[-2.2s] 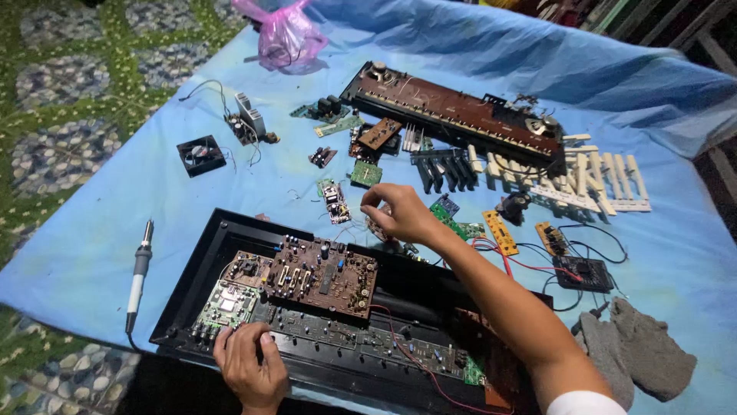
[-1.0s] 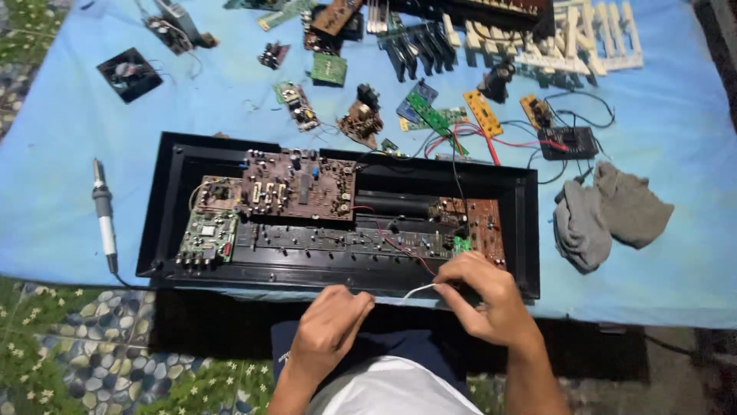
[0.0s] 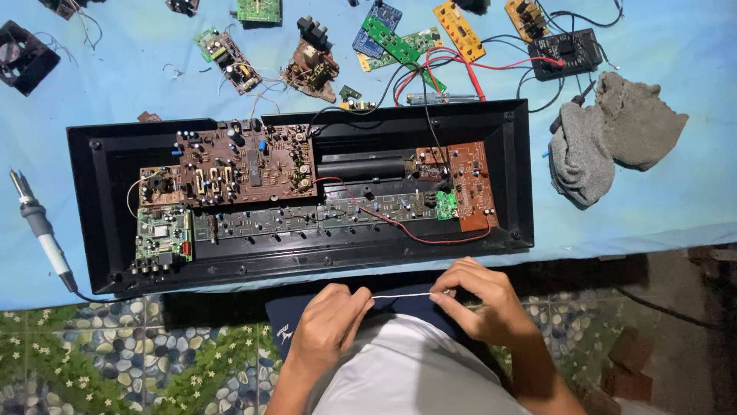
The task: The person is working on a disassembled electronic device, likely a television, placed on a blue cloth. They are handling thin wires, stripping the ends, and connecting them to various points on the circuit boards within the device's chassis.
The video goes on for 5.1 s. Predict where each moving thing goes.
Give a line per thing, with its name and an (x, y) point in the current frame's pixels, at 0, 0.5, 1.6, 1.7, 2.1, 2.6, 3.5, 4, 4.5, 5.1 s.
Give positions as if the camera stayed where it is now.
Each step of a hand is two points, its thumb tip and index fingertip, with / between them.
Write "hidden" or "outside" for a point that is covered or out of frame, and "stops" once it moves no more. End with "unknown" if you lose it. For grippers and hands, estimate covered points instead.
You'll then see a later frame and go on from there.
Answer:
thin white wire: (403, 295) (408, 301) (409, 324) (409, 325) (410, 320) (419, 295) (465, 278) (431, 292) (431, 293) (408, 294)
left hand: (370, 300)/(370, 294) (379, 310)/(378, 305) (369, 309)/(369, 304) (368, 308)/(369, 302) (372, 304)/(372, 298) (388, 305)/(387, 297) (361, 299)/(364, 290) (397, 308)/(396, 295) (393, 301)/(394, 286) (391, 301)/(399, 289)
right hand: (433, 297)/(437, 294) (437, 303)/(442, 303) (451, 224)/(454, 208) (451, 226)/(453, 207) (443, 262)/(439, 242) (411, 299)/(411, 294) (452, 279)/(454, 276) (424, 298)/(424, 291) (420, 298)/(422, 292) (416, 301)/(417, 296)

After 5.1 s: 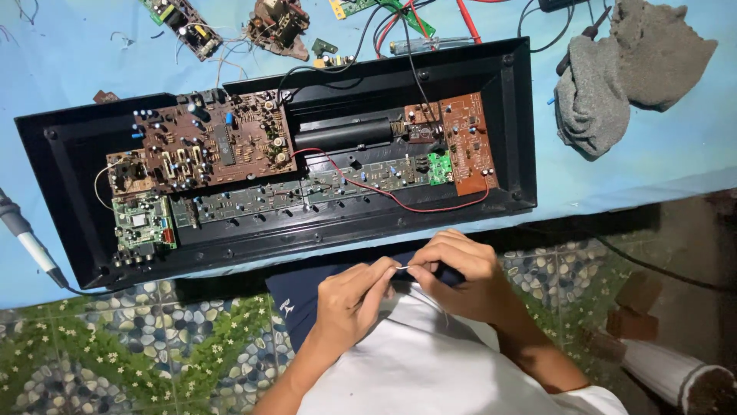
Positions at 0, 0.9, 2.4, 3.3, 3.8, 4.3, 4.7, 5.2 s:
thin white wire: (405, 267) (447, 253) (501, 245) (489, 238) (479, 234) (484, 223) (490, 228) (486, 245)
left hand: (388, 275)/(396, 263) (403, 255)/(399, 238) (379, 238)/(381, 223) (444, 272)/(448, 257) (436, 264)/(442, 255) (415, 252)/(423, 248) (409, 256)/(420, 251) (407, 272)/(414, 272)
right hand: (415, 274)/(415, 270) (434, 242)/(438, 251) (501, 205)/(502, 206) (497, 189)/(501, 189) (480, 196)/(482, 185) (436, 249)/(433, 242) (437, 253)/(436, 247) (438, 263)/(438, 256)

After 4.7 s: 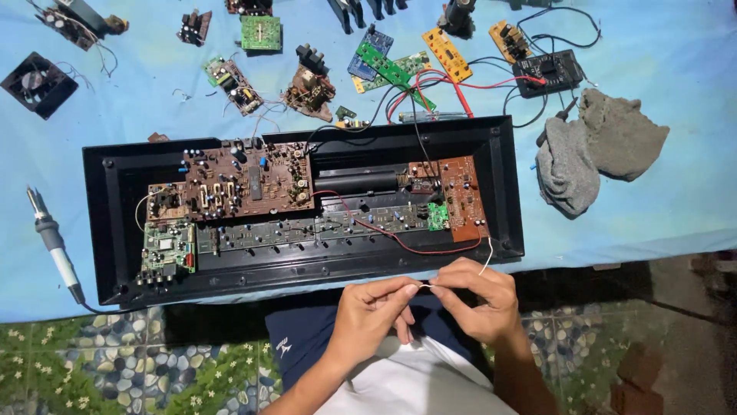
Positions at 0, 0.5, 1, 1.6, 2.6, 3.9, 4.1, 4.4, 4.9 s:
thin white wire: (480, 271) (477, 285) (537, 247) (497, 246) (455, 269) (456, 279) (485, 237) (493, 236) (487, 233)
left hand: (411, 293)/(421, 291) (410, 308)/(415, 308) (358, 285)/(359, 272) (406, 292)/(405, 264) (415, 279)/(417, 267) (422, 280)/(428, 271) (420, 276)/(426, 266) (436, 273)/(437, 261) (463, 270)/(465, 251)
right hand: (435, 291)/(435, 285) (437, 301)/(436, 293) (550, 263)/(554, 254) (505, 258)/(506, 250) (455, 279)/(457, 272) (450, 278)/(452, 280) (484, 236)/(485, 235) (482, 221)/(482, 221) (480, 218)/(479, 219)

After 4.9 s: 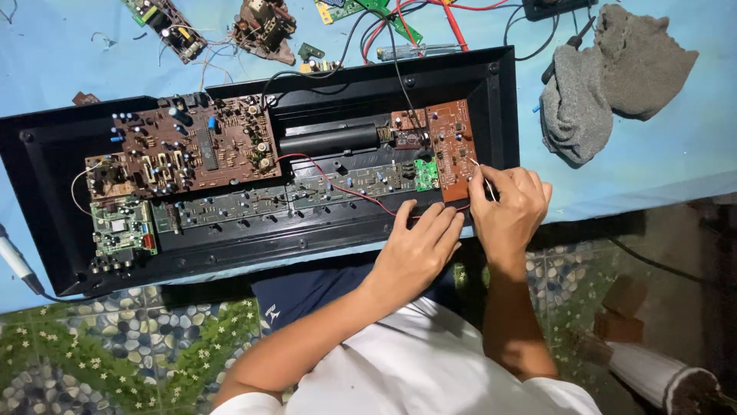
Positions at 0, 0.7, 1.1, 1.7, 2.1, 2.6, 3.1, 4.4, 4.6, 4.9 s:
left hand: (460, 235)/(463, 213) (446, 224)/(458, 202) (437, 224)/(453, 199) (437, 223)/(455, 196) (440, 224)/(454, 197) (439, 224)/(453, 197) (439, 225)/(453, 198) (427, 252)/(443, 237) (423, 250)/(436, 234) (416, 251)/(428, 233)
right hand: (481, 169)/(480, 171) (477, 169)/(477, 174) (477, 173)/(477, 177) (472, 172)/(473, 176) (472, 169)/(474, 174) (471, 169)/(474, 170) (468, 167)/(472, 173) (469, 208)/(474, 201) (472, 201)/(477, 192) (470, 193)/(481, 173)

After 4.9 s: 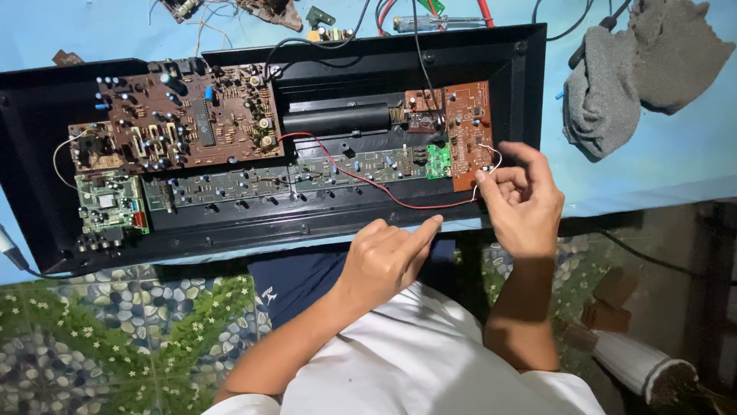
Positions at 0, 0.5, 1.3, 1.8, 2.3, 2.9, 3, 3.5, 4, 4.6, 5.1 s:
thin white wire: (499, 163) (485, 158) (482, 158) (484, 155) (481, 155) (480, 156) (479, 156) (479, 156) (470, 156) (471, 159) (474, 162)
left hand: (426, 237)/(440, 218) (410, 236)/(419, 221) (370, 238)/(379, 226) (365, 236)/(374, 224) (362, 235)/(371, 223) (356, 234)/(366, 223) stops
right hand: (484, 174)/(498, 153) (467, 173)/(468, 159) (474, 162)/(480, 149) (479, 157)/(489, 145) (480, 157)/(490, 146) (480, 158)/(491, 148) (480, 158)/(491, 148) (477, 159)/(488, 150) (461, 161)/(467, 152) (462, 163)/(461, 158) (458, 163)/(458, 159)

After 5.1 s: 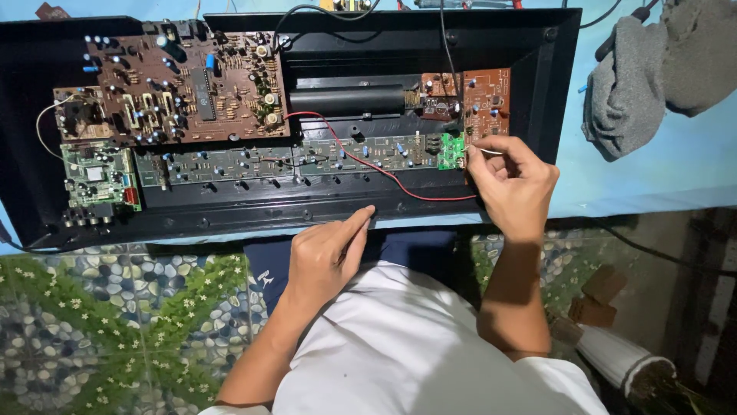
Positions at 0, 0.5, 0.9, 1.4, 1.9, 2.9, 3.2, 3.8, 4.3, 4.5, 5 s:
thin white wire: (493, 152) (493, 153) (491, 153) (487, 155) (494, 156) (497, 158) (497, 152) (478, 155) (478, 155) hidden hidden
left hand: (362, 222)/(373, 210) (363, 222)/(376, 211) (364, 222)/(376, 210) (362, 219)/(374, 208) (361, 219)/(373, 208) (363, 219)/(373, 207) (363, 216)/(373, 206) (347, 219)/(353, 202) (223, 239)/(214, 220) (210, 243)/(198, 227) (185, 241)/(169, 226)
right hand: (473, 152)/(475, 148) (477, 152)/(476, 150) (475, 153)/(474, 150) (472, 153)/(471, 153) (472, 160)/(488, 125) (508, 156)/(502, 147) (506, 150)/(501, 143) (540, 153)/(552, 116) (397, 50)/outside outside outside

